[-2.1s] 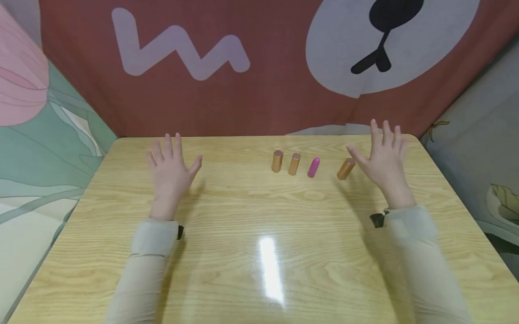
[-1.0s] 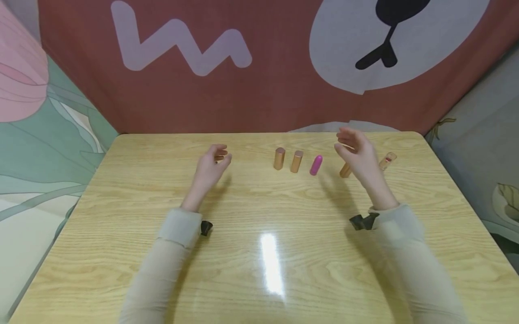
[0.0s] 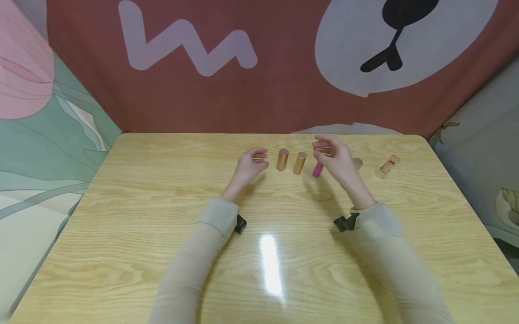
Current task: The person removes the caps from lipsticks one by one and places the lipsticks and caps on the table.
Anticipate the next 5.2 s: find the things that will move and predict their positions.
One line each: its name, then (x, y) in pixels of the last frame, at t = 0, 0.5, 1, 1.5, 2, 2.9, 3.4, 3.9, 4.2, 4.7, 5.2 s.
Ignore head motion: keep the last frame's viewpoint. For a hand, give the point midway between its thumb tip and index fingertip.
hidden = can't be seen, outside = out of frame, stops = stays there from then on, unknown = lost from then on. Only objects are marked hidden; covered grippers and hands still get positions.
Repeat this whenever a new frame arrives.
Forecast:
gold lipstick with red tip: (281, 167) (281, 167) (281, 166) (278, 169) (268, 168) (270, 176) (270, 177) (270, 177) (269, 176) stops
rose-gold lipstick cap: (283, 156) (283, 156) (284, 156) (277, 154) (269, 152) (275, 160) stops
left hand: (269, 157) (281, 157) (288, 157) (280, 155) (273, 152) (277, 164) stops
right hand: (317, 144) (306, 145) (302, 146) (297, 149) (287, 154) (280, 158) stops

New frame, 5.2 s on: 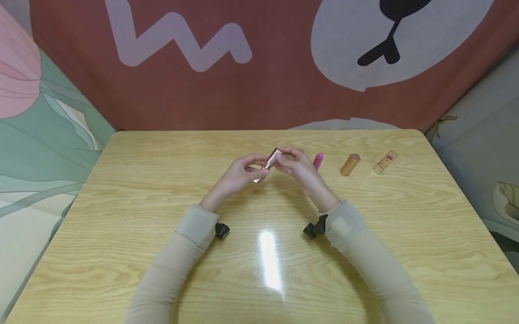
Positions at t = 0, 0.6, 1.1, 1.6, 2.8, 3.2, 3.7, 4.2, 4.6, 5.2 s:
gold lipstick with red tip: (261, 175) (257, 167) (253, 165) (243, 165) (217, 164) (210, 165) (203, 166) (198, 168) stops
rose-gold lipstick cap: (274, 157) (286, 148) (287, 151) (285, 158) (291, 171) (293, 174) (294, 177) (296, 180) stops
left hand: (272, 165) (263, 161) (258, 160) (248, 161) (220, 160) (213, 160) (206, 160) (200, 161) (199, 163) (199, 165)
right hand: (279, 153) (290, 145) (291, 148) (289, 155) (294, 170) (296, 173) (298, 175) (299, 178) stops

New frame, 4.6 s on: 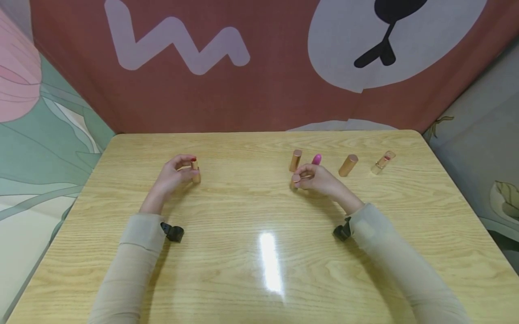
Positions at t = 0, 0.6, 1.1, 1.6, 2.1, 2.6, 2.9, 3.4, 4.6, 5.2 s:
left hand: (198, 165) (198, 167) (199, 167) (199, 166) (196, 161) (193, 151) (198, 148) (216, 152) (244, 157) (253, 157)
right hand: (298, 180) (298, 181) (297, 182) (295, 182) (298, 174) (307, 158) (306, 152) (301, 151) (294, 157) (290, 158)

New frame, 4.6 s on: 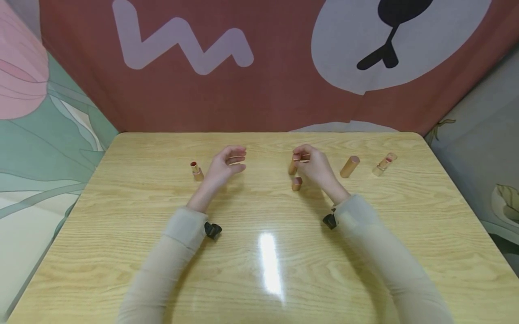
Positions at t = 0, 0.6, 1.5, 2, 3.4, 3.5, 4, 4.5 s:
slim gold lipstick: (292, 170) (287, 171) (273, 175) stops
slim gold lipstick cap: (295, 160) (291, 161) (280, 163) (278, 162) (278, 159) stops
left hand: (247, 157) (256, 157) (270, 167) (274, 173) (277, 167) stops
right hand: (297, 157) (292, 158) (283, 160) stops

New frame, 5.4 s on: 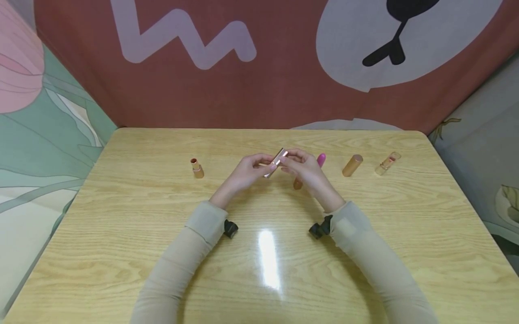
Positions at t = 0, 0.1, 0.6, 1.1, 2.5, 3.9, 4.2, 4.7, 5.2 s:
slim gold lipstick: (269, 171) (269, 171) (268, 172) (271, 168) (252, 163) (240, 168) (240, 168) (237, 172) (235, 174)
slim gold lipstick cap: (281, 157) (280, 156) (281, 156) (287, 150) (302, 157) (322, 174) (328, 178) (333, 181) (334, 183)
left hand: (278, 163) (278, 163) (278, 163) (277, 164) (257, 159) (246, 162) (245, 163) (243, 165) (241, 170)
right hand: (284, 156) (283, 156) (284, 156) (290, 150) (306, 154) (326, 171) (331, 173) (336, 179) (338, 181)

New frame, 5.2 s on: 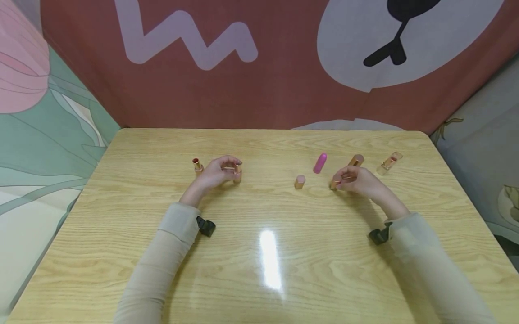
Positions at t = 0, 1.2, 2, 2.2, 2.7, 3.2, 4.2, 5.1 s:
pink lipstick: (320, 163) (320, 163) (320, 163) (320, 163) (320, 163) (320, 164) (308, 158) (291, 161)
left hand: (243, 169) (243, 172) (241, 160) (242, 156) (242, 149) (246, 147) (271, 152) (284, 164)
right hand: (339, 181) (335, 175) (333, 159) (331, 157) (326, 157) (324, 158) (314, 151) (298, 155)

